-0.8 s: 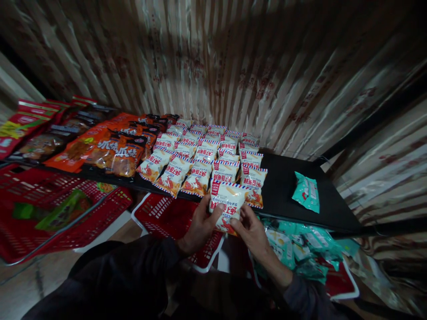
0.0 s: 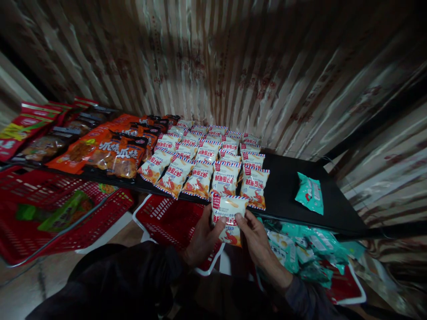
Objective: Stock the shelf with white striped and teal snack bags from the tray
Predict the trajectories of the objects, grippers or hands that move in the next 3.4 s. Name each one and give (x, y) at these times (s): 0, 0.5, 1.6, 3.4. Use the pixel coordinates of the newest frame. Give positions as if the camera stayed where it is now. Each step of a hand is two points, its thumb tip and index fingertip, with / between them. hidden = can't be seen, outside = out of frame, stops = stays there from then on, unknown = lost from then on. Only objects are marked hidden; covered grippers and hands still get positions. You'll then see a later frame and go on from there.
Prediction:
white striped snack bag: (228, 219) (228, 214) (231, 207) (145, 172)
left hand: (224, 218)/(221, 205) (225, 213)/(220, 199) (227, 205)/(222, 191) (138, 170)/(132, 155)
right hand: (237, 214)/(231, 208) (236, 210)/(230, 203) (239, 205)/(236, 197) (141, 188)/(157, 167)

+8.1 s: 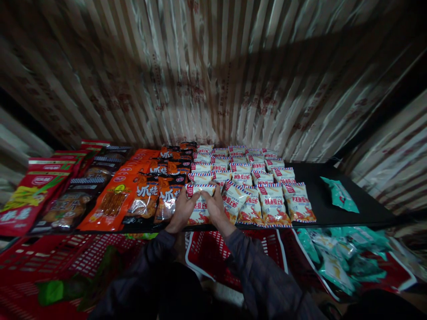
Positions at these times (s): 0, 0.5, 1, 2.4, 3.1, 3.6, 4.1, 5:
right hand: (203, 192)/(209, 182) (200, 190)/(209, 181) (200, 191)/(208, 182) (200, 188)/(207, 178) (202, 187)/(210, 178) (201, 187)/(214, 175) (203, 199)/(210, 186) (203, 194)/(208, 183)

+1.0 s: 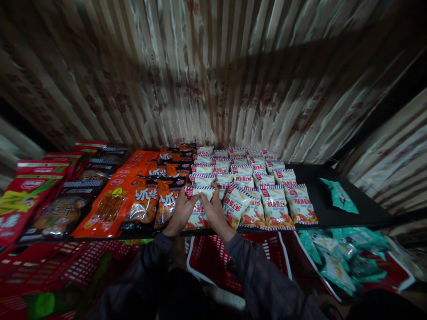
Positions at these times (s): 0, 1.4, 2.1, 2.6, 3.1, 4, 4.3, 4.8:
left hand: (198, 193)/(192, 183) (196, 191)/(189, 179) (197, 190)/(186, 177) (197, 199)/(191, 184) (198, 200)/(186, 184) (199, 199)/(192, 186) (198, 199)/(189, 185) (201, 203)/(189, 187)
right hand: (201, 193)/(209, 184) (201, 190)/(209, 180) (203, 190)/(212, 179) (203, 190)/(216, 177) (205, 202)/(212, 188) (204, 197)/(209, 186) (205, 196)/(209, 185) (207, 198)/(213, 186)

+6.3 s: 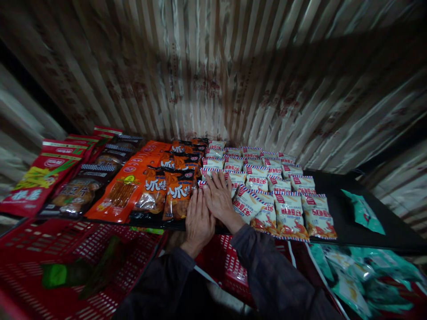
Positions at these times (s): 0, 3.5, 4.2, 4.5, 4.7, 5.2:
white striped snack bag: (246, 207) (246, 207) (243, 204) (242, 203) (240, 203) (235, 203)
left hand: (212, 211)/(206, 192) (202, 148)/(204, 146) (246, 225)/(243, 203) (242, 226)/(240, 202) (241, 224)/(240, 203) (235, 223)/(235, 202)
right hand: (206, 186)/(205, 176) (224, 139)/(220, 145) (262, 199)/(259, 189) (254, 190)/(250, 182) (248, 187)/(245, 178) (243, 192)/(244, 179)

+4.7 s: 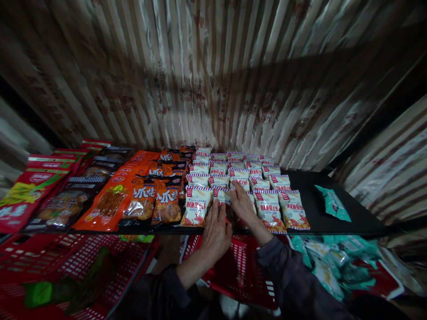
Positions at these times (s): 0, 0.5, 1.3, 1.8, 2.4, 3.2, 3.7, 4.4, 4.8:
left hand: (226, 224)/(224, 204) (221, 223)/(220, 203) (208, 217)/(209, 201) (206, 215)/(206, 199) (208, 215)/(206, 200) (211, 218)/(211, 202) (211, 217)/(211, 202) (245, 237)/(246, 216) (242, 227)/(242, 209)
right hand: (231, 189)/(229, 181) (227, 194)/(228, 182) (221, 201)/(222, 189) (220, 200)/(222, 188) (218, 201)/(223, 188) (218, 202)/(224, 187) (221, 206)/(225, 191) (251, 219)/(252, 206) (248, 215)/(249, 203)

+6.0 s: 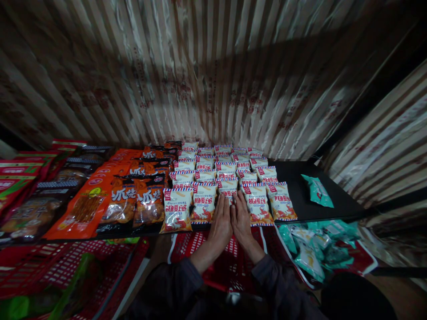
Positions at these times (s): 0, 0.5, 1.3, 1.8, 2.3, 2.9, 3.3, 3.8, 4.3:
left hand: (227, 213)/(227, 198) (228, 213)/(229, 198) (225, 214)/(231, 198) (227, 212)/(231, 198) (229, 212)/(234, 197) (231, 212)/(234, 197) (228, 213)/(232, 198) (242, 226)/(251, 209) (250, 225)/(251, 205)
right hand: (234, 205)/(233, 194) (233, 205)/(234, 192) (232, 186)/(228, 176) (232, 176)/(228, 168) (232, 172)/(227, 165) (237, 170)/(232, 163) (249, 194)/(244, 183) (263, 214)/(265, 201) (258, 206)/(263, 193)

